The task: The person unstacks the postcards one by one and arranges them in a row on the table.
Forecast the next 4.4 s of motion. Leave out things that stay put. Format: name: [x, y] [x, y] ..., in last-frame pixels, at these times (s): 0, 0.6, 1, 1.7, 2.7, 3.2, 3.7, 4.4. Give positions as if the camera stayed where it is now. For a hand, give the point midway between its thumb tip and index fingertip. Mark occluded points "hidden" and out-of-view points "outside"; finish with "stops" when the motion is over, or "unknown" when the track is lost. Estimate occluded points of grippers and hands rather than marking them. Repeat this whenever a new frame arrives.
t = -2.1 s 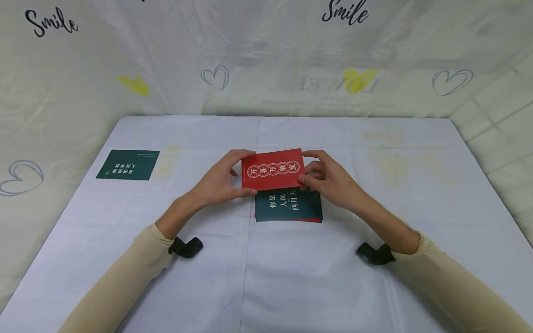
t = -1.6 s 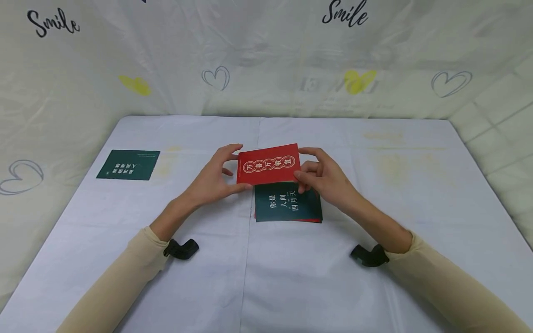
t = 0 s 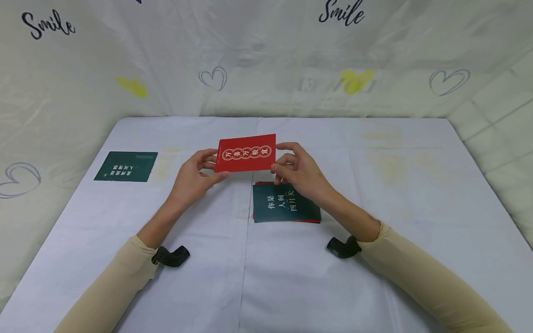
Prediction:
red postcard with circled characters: [247, 154] [238, 153] [231, 153] [218, 155] [201, 160] [192, 161] [188, 163] [184, 164]
left hand: [228, 161] [220, 160] [213, 160] [200, 160] [184, 165] [176, 166] [173, 168] [169, 170]
right hand: [280, 156] [270, 157] [263, 159] [251, 162] [231, 170] [222, 171] [218, 170] [213, 171]

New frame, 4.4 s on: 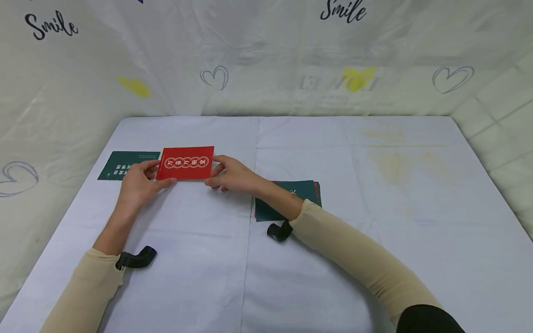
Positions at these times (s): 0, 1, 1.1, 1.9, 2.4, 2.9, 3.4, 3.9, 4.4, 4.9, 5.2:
left hand: [171, 169] [171, 170] [171, 170] [170, 170] [172, 166] [187, 159] [205, 160] [226, 166] [245, 171] [260, 183] [266, 187]
right hand: [214, 170] [213, 169] [213, 169] [213, 170] [214, 169] [220, 163] [236, 160] [257, 162] [278, 167] [288, 182] [294, 188]

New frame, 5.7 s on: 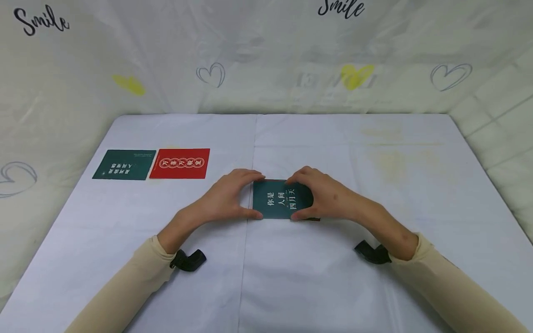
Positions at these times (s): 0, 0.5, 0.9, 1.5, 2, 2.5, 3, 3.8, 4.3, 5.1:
green postcard with three lines of large characters: [286, 199] [284, 201] [283, 205] [283, 199] [280, 190] [272, 180] [268, 174] [264, 165] [261, 156] [253, 157]
left hand: [270, 198] [271, 203] [271, 206] [269, 202] [263, 192] [257, 183] [253, 177] [248, 169] [238, 163] [233, 167]
right hand: [296, 202] [296, 207] [296, 210] [296, 203] [298, 196] [303, 175] [302, 167] [298, 159] [297, 155] [287, 160]

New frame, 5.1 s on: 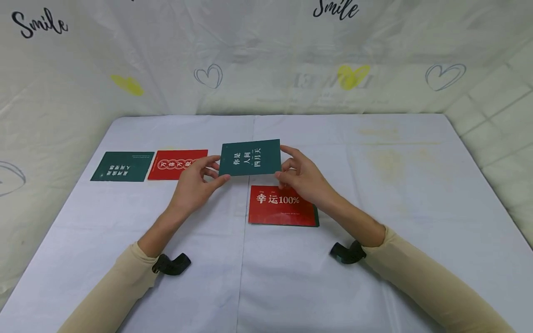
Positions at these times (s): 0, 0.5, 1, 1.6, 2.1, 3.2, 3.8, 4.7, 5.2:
green postcard with three lines of large characters: [251, 157] [247, 159] [240, 160] [235, 162] stops
left hand: [231, 167] [227, 170] [221, 171] [217, 171] [216, 171] [216, 174] [217, 172] [239, 170] [258, 180]
right hand: [284, 159] [280, 163] [273, 166] [268, 167] [266, 169] [265, 170] [266, 171] [279, 167] [286, 172]

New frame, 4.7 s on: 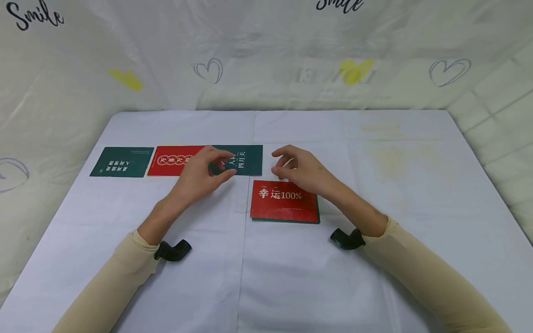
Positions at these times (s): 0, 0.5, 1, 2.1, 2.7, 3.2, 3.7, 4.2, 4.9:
red postcard with 100% text: [284, 201] [284, 201] [284, 201] [283, 201] [281, 204] [283, 203] [282, 206] [282, 199] [282, 182]
left hand: [240, 166] [258, 177] [267, 189] [275, 201] [276, 207] [277, 208] [277, 209] [278, 203] [276, 185]
right hand: [280, 164] [287, 170] [295, 179] [295, 207] [294, 208] [295, 207] [295, 208] [295, 202] [303, 186]

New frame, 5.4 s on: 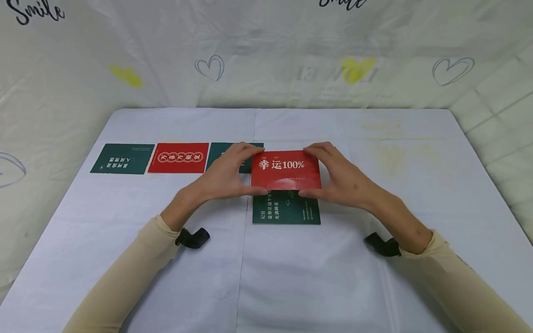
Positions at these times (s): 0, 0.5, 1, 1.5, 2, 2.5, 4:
red postcard with 100% text: [286, 170] [289, 169] [291, 166] [291, 163] [293, 161] stops
left hand: [272, 171] [275, 168] [273, 165] [273, 162] [277, 160] stops
right hand: [310, 172] [315, 172] [317, 167] [319, 166] [320, 163] stops

